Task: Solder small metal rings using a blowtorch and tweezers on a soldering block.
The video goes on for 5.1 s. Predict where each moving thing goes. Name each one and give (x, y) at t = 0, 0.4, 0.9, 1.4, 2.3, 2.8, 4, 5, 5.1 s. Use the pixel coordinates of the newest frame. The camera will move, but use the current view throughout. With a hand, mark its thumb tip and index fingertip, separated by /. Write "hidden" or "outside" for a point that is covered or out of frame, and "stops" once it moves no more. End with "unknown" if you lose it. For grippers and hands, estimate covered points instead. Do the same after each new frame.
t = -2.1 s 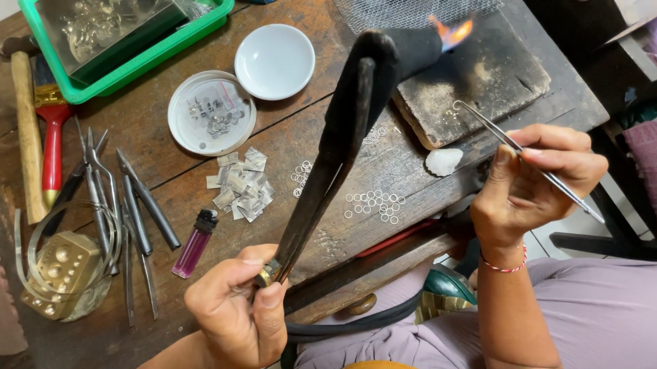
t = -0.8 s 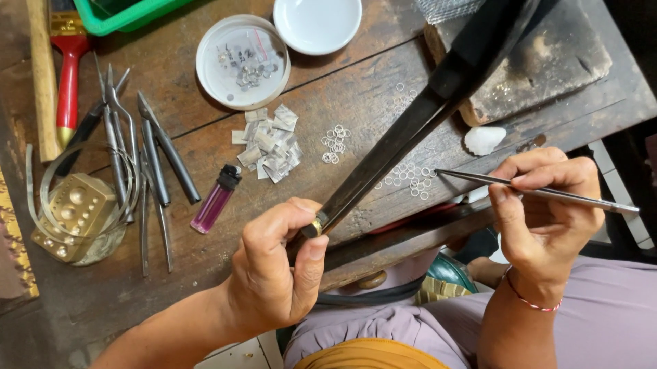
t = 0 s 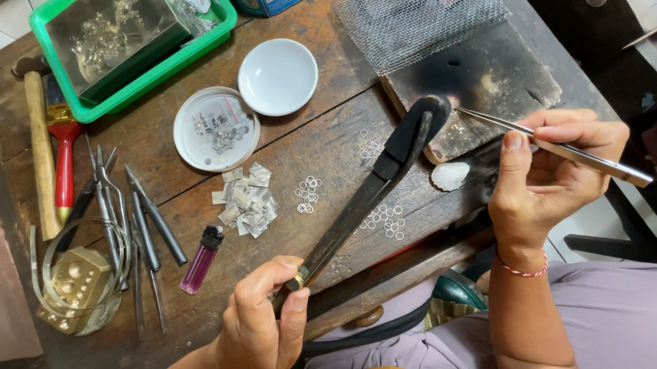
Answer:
black blowtorch: (370, 190) (358, 181) (339, 169) (338, 171) (384, 188) (376, 185) (391, 195) (403, 184) (403, 184)
steel tweezers: (552, 145) (556, 153) (573, 197) (572, 194) (569, 164) (555, 177) (556, 173) (556, 167) (557, 167)
small silver ring: (452, 109) (456, 111) (473, 153) (470, 155) (471, 118) (469, 121) hidden hidden hidden
left hand: (299, 299)/(284, 266) (297, 287)/(282, 258) (288, 284)/(269, 258) (289, 284)/(269, 262) (305, 293)/(291, 261) (303, 290)/(289, 259) (313, 293)/(302, 262) (320, 283)/(313, 256) (321, 281)/(313, 256)
right hand: (520, 128)/(549, 136) (525, 134)/(561, 147) (540, 179)/(574, 194) (537, 178)/(569, 193) (543, 140)/(587, 168) (535, 156)/(570, 176) (529, 149)/(569, 174) (526, 138)/(563, 173) (528, 139)/(566, 173)

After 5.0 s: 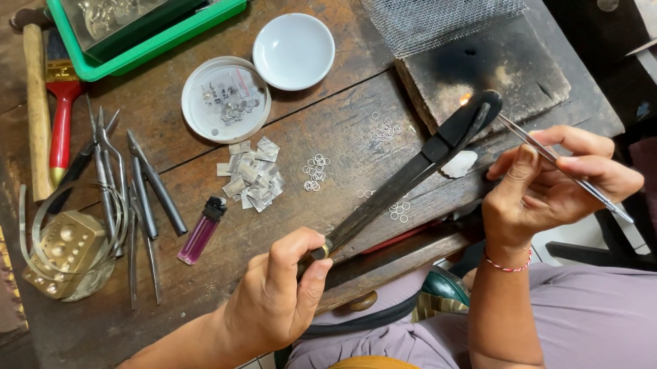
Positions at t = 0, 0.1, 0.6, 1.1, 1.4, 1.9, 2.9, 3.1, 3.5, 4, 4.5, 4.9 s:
black blowtorch: (411, 174) (411, 174) (385, 155) (401, 140) (397, 135) (398, 132) (358, 171) (359, 172) (363, 177) (370, 169) (343, 178) (379, 173)
steel tweezers: (563, 165) (563, 165) (546, 179) (525, 184) (503, 205) (498, 205) (583, 138) (583, 142) (580, 142) (568, 138) (571, 143) (577, 143)
small silver ring: hidden hidden hidden hidden (405, 183) (405, 183) (478, 104) (477, 104) (472, 104) stops
left hand: (321, 267)/(315, 240) (322, 266)/(315, 240) (291, 283)/(271, 253) (300, 270)/(285, 239) (302, 265)/(288, 232) (304, 261)/(289, 231) (303, 265)/(288, 244) (303, 264)/(288, 243) (305, 270)/(294, 245) (307, 271)/(292, 240) (296, 265)/(271, 246) (313, 270)/(303, 243)
right hand: (535, 136)/(570, 171) (537, 136)/(572, 171) (509, 137)/(546, 181) (504, 172)/(530, 187) (470, 191)/(512, 199) (466, 189)/(505, 202) (553, 121)/(594, 137) (551, 126)/(592, 138) (550, 125)/(594, 140) (537, 122)/(583, 133) (545, 132)/(587, 144) (551, 130)/(594, 141)

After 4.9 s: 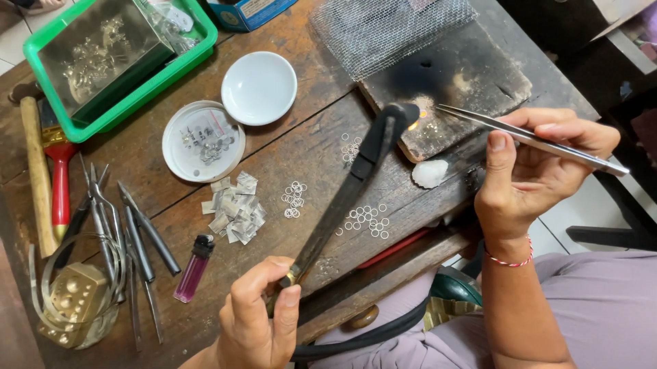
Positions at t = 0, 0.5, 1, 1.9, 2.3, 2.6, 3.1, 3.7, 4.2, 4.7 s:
black blowtorch: (347, 190) (352, 192) (343, 177) (335, 176) (334, 176) (335, 176) (343, 172) (362, 181) (379, 191) (378, 192)
steel tweezers: (533, 138) (521, 143) (520, 143) (531, 205) (528, 207) (524, 209) (538, 153) (517, 169) stops
small silver ring: (424, 114) (425, 112) (425, 111) (450, 153) (448, 156) (445, 159) (448, 106) (440, 117) hidden hidden
left hand: (291, 294)/(279, 268) (290, 303)/(278, 273) (284, 291)/(267, 261) (285, 284)/(268, 256) (286, 285)/(270, 256) (286, 287)/(270, 258) (287, 288)/(271, 257) (296, 293)/(285, 261) (306, 293)/(298, 266) (307, 294)/(298, 264)
right hand: (505, 128)/(549, 134) (490, 131)/(534, 138) (491, 122)/(527, 143) (508, 186)/(535, 202) (503, 188)/(533, 205) (499, 192)/(530, 208) (509, 128)/(540, 150) (494, 151)/(524, 166) (491, 151)/(519, 164) (490, 151)/(516, 164)

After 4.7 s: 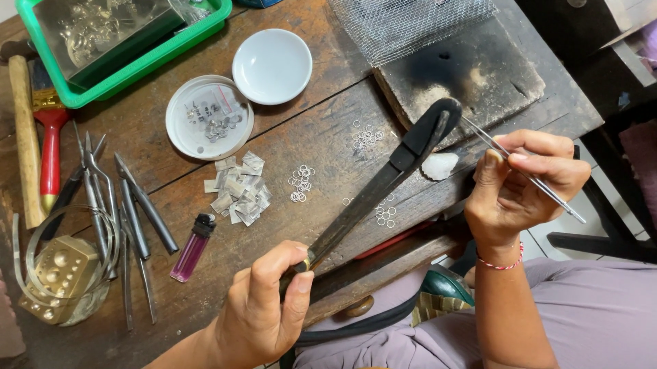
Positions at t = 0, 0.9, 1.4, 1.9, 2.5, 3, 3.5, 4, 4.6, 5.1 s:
black blowtorch: (382, 182) (382, 182) (380, 180) (379, 178) (329, 176) (335, 160) (350, 156) (368, 143) (378, 155) (355, 161)
steel tweezers: (523, 169) (524, 168) (523, 165) (521, 165) (527, 160) (583, 144) (521, 207) (496, 214) (471, 207) (551, 131)
small silver ring: hidden hidden (458, 101) (457, 103) (456, 106) (487, 93) hidden hidden hidden hidden
small silver ring: hidden hidden hidden hidden hidden hidden hidden hidden (385, 187) (462, 91)
left hand: (304, 281)/(296, 250) (305, 280)/(299, 252) (304, 280)/(295, 251) (304, 279)/(295, 247) (272, 295)/(257, 275) (279, 283)/(256, 255) (283, 276)/(263, 245) (287, 274)/(274, 248) (300, 269)/(290, 236) (295, 267)/(279, 237)
right hand: (497, 148)/(522, 162) (499, 148)/(524, 162) (500, 145)/(526, 160) (500, 144)/(524, 160) (504, 140)/(536, 159) (557, 120)/(592, 147) (482, 193)/(515, 197) (459, 199)/(492, 203) (439, 199)/(466, 202) (524, 111)/(556, 122)

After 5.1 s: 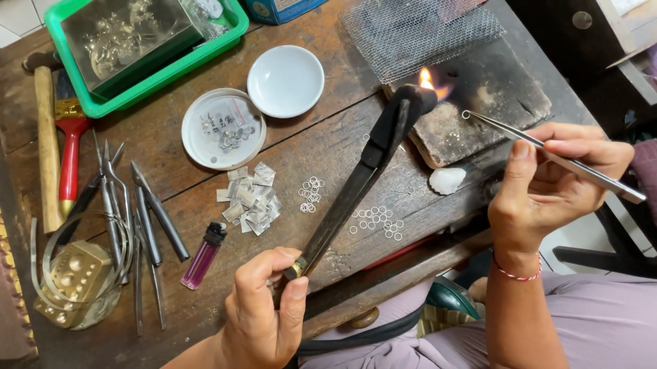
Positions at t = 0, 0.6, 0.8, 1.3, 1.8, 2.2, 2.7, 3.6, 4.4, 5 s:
black blowtorch: (358, 180) (367, 192) (368, 190) (379, 200) (373, 192) (355, 174) (362, 176) (386, 195) (361, 170) (369, 175)
steel tweezers: (556, 157) (551, 161) (550, 161) (550, 162) (543, 164) (560, 202) (549, 203) (524, 188) (525, 186) (519, 185)
small silver ring: (466, 114) (461, 120) (462, 119) (456, 124) (455, 122) (466, 159) (456, 165) hidden (463, 127) (457, 127)
left hand: (296, 286)/(281, 255) (303, 290)/(291, 261) (302, 289)/(291, 260) (309, 297)/(298, 265) (303, 294)/(291, 262) (298, 282)/(282, 250) (302, 281)/(289, 249) (313, 292)/(306, 263) (302, 279)/(287, 249) (303, 283)/(288, 252)
right hand: (529, 136)/(561, 148) (519, 146)/(554, 152) (519, 144)/(553, 153) (522, 145)/(555, 154) (515, 147)/(545, 155) (535, 184)/(571, 198) (518, 189)/(549, 200) (503, 169)/(528, 186) (506, 164)/(535, 187) (499, 168)/(527, 184)

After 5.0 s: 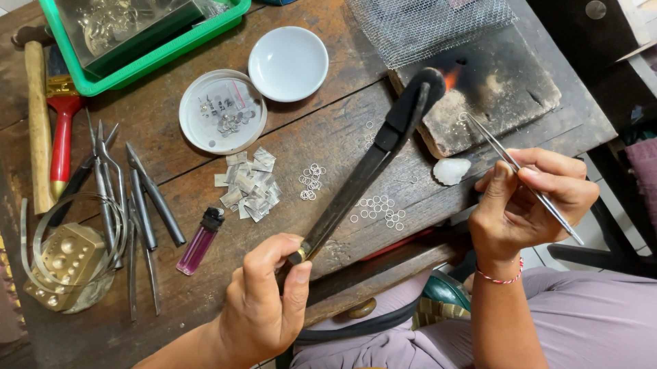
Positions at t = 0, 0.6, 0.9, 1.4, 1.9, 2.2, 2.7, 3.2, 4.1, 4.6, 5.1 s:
black blowtorch: (372, 164) (391, 183) (392, 185) (388, 196) (335, 183) (371, 153) (394, 154) (401, 168) (384, 139) (386, 141) (394, 146)
steel tweezers: (525, 178) (525, 185) (524, 185) (535, 183) (547, 168) (537, 171) (559, 155) (556, 157) (517, 184) (490, 224) (546, 173)
small silver ring: (463, 117) hidden hidden hidden (475, 113) (469, 110) (487, 96) hidden hidden hidden hidden
small silver ring: hidden hidden hidden hidden hidden hidden hidden hidden hidden (399, 201) (458, 143)
left hand: (301, 273)/(287, 240) (314, 279)/(304, 251) (312, 282)/(302, 250) (309, 287)/(297, 259) (287, 287)/(268, 266) (300, 267)/(288, 237) (313, 265)/(306, 237) (326, 260)/(315, 231) (302, 263)/(289, 237) (302, 259)/(290, 231) (306, 264)/(295, 233)
right hand: (505, 161)/(533, 177) (506, 163)/(529, 180) (501, 163)/(523, 177) (511, 160)/(537, 177) (528, 149)/(556, 170) (518, 149)/(542, 170) (540, 131)/(568, 152) (536, 137)/(561, 154) (485, 164)/(520, 175) (457, 213)/(484, 217) (538, 163)/(565, 187)

